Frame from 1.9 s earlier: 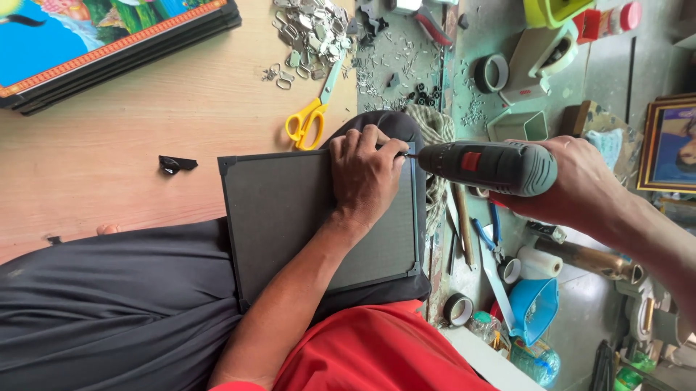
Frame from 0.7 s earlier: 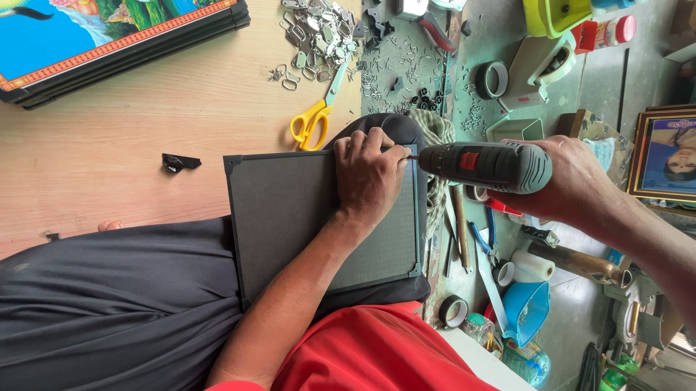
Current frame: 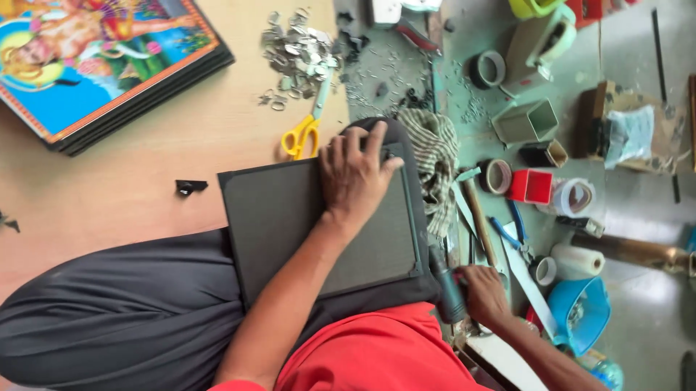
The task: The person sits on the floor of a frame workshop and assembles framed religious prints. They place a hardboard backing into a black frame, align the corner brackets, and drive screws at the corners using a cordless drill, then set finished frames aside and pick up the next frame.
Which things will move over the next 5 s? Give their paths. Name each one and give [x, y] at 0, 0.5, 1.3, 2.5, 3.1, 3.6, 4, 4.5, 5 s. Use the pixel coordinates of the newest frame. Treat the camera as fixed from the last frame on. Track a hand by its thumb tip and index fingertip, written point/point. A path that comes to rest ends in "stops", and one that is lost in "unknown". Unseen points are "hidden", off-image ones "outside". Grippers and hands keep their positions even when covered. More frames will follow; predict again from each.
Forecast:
cordless drill: [450, 291] [437, 301] stops
black picture frame: [323, 232] [328, 214] [368, 238] [361, 241] [351, 239] [353, 230] [354, 225] [343, 232] [341, 232]
checkered cloth: [433, 163] [438, 163] [436, 224] stops
left hand: [401, 164]/[385, 129] [292, 116]/[273, 127] [380, 175]/[366, 136] [392, 167]/[394, 134] [396, 167]/[399, 140] [399, 161]/[396, 137] [396, 164]/[394, 135] [390, 162]/[390, 138] [388, 161]/[388, 139]
right hand: [463, 290]/[462, 268] [411, 182]/[427, 140] [414, 109]/[419, 100] [416, 143]/[411, 142] [401, 148]/[413, 148] [464, 93]/[463, 91] [446, 85]/[449, 81] [464, 96]/[466, 98] [399, 149]/[405, 147]

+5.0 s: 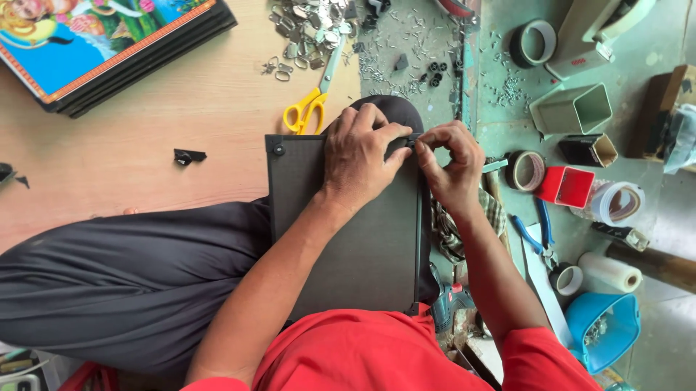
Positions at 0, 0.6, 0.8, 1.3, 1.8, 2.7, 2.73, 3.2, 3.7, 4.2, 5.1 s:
cordless drill: [446, 301] [446, 301] [446, 301] [446, 301] [446, 301] [446, 301] [446, 301] [446, 301] [446, 301] [446, 301] [467, 301]
left hand: [405, 154]/[406, 130] [407, 158]/[404, 133] [406, 157]/[405, 132] [406, 157]/[403, 133] [407, 156]/[405, 132] [408, 157]/[410, 134] [408, 157]/[410, 134] [407, 156]/[405, 134] [411, 156]/[409, 133] [411, 157]/[410, 134] [421, 154]/[425, 141]
right hand: [419, 142]/[427, 140] [434, 143]/[437, 138] [431, 145]/[436, 142] [432, 144]/[432, 142] [441, 126]/[440, 122] [450, 152]/[456, 147] [450, 152]/[456, 147] [465, 134]/[463, 135] [423, 148]/[425, 148] [422, 147]/[427, 146] [483, 318]/[469, 267]

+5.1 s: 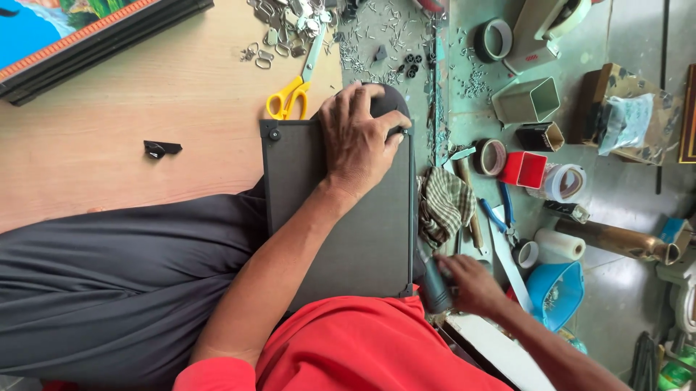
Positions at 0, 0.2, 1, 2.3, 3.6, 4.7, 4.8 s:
cordless drill: [436, 282] [474, 234] [504, 127] [486, 127] [444, 215] hidden hidden
black picture frame: [338, 212] [337, 211] [345, 210] [346, 206] [322, 212] outside outside
black rubber foot: [403, 131] [402, 130] hidden hidden [353, 115] outside outside
left hand: [400, 139]/[404, 127] [399, 137]/[401, 122] [399, 133]/[405, 122] [398, 126]/[401, 123] [346, 134]/[310, 115] outside outside
right hand: [449, 297]/[436, 251] [476, 264]/[476, 229] [512, 168]/[504, 136] [495, 165]/[499, 142] [444, 232]/[457, 208] outside outside

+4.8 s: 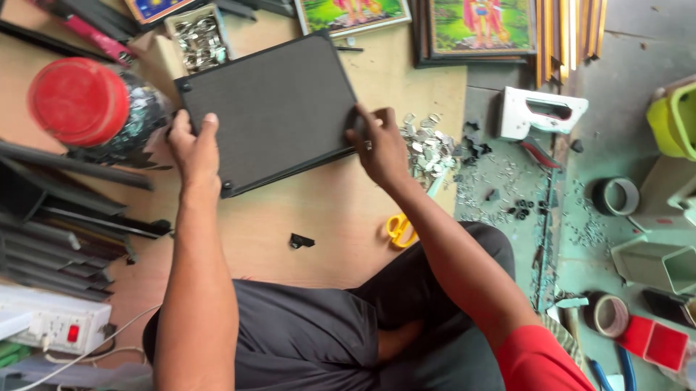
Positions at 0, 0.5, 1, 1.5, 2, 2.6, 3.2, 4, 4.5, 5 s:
black picture frame: [272, 113] [276, 114] [276, 109] [277, 106] [289, 169] stops
black picture frame: [483, 22] [483, 22] [473, 24] [504, 19] [511, 260] [490, 362] [485, 357] [474, 347] [490, 340] [484, 338]
black rubber foot: [185, 87] [204, 80] [209, 71] [202, 75] [246, 104] hidden hidden hidden hidden hidden
left hand: [214, 117]/[212, 117] [227, 115]/[194, 96] [237, 114]/[204, 93] [235, 113]/[200, 89] [302, 140]/[330, 120] [495, 305]/[505, 262] [498, 308]/[507, 266] [496, 279]/[496, 267] [505, 287]/[525, 267] [502, 293]/[510, 272]
right hand: [349, 133]/[359, 103] [506, 42]/[540, 29] [483, 51]/[526, 39] [531, 44]/[527, 54] [573, 336]/[560, 321] outside/[516, 386] [520, 224]/[526, 219] [523, 261]/[522, 264] [560, 248]/[558, 248] [574, 220]/[580, 214]

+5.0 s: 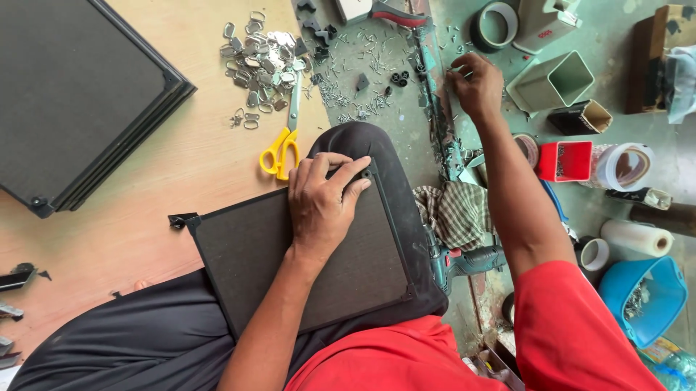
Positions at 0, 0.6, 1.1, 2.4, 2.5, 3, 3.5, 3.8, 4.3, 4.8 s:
cordless drill: [452, 264] [452, 264] [452, 264] [452, 264] [452, 264] [464, 261] [540, 178] [454, 177] [428, 163] [419, 172]
checkered cloth: [455, 215] [455, 215] [455, 215] [455, 215] [455, 215] [472, 211] [457, 223] stops
left hand: [369, 184]/[366, 160] [362, 178]/[355, 156] [365, 177]/[355, 156] [369, 177]/[360, 157] [369, 176]/[364, 156] [370, 175]/[366, 161] [368, 172]/[365, 157] stops
right hand: [453, 73]/[457, 64] [438, 125]/[440, 127] [381, 162]/[381, 162] [396, 178]/[387, 163] [443, 176]/[441, 164] [464, 270]/[457, 234] [532, 210]/[536, 188] [485, 204]/[477, 172] [471, 186]/[462, 153] [473, 187]/[465, 153]

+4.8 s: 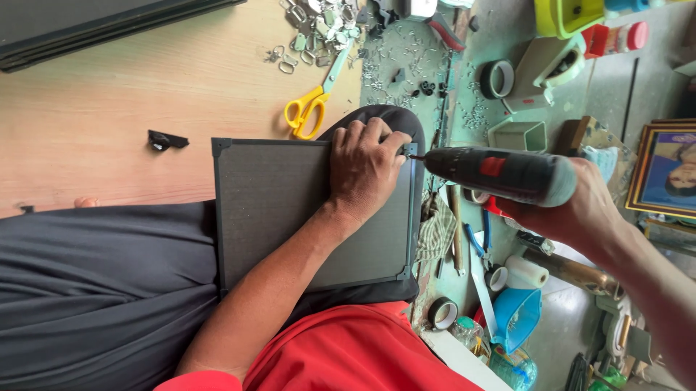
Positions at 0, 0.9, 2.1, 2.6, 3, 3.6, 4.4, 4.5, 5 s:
cordless drill: [500, 174] [485, 160] [468, 232] [415, 269] stops
black picture frame: [315, 215] [314, 214] [309, 224] [304, 214] [304, 211] [327, 216] [332, 208] [331, 206] [315, 208]
black rubber foot: [406, 153] [405, 155] hidden hidden [299, 94] [327, 106] [322, 102] [322, 101] [312, 102]
left hand: [403, 159]/[405, 142] [399, 157]/[403, 149] [407, 158]/[395, 129] [334, 107]/[308, 94] [304, 108]/[271, 59] [401, 205]/[418, 186] [404, 192]/[413, 182] [405, 192]/[411, 182] [398, 195]/[408, 179]
right hand: [498, 203]/[499, 173] [493, 190]/[503, 170] [451, 240]/[470, 227] [431, 180]/[434, 171] [408, 93]/[407, 88] [404, 193]/[415, 185] [455, 85]/[459, 82] [453, 85]/[457, 84] [474, 110]/[475, 109]

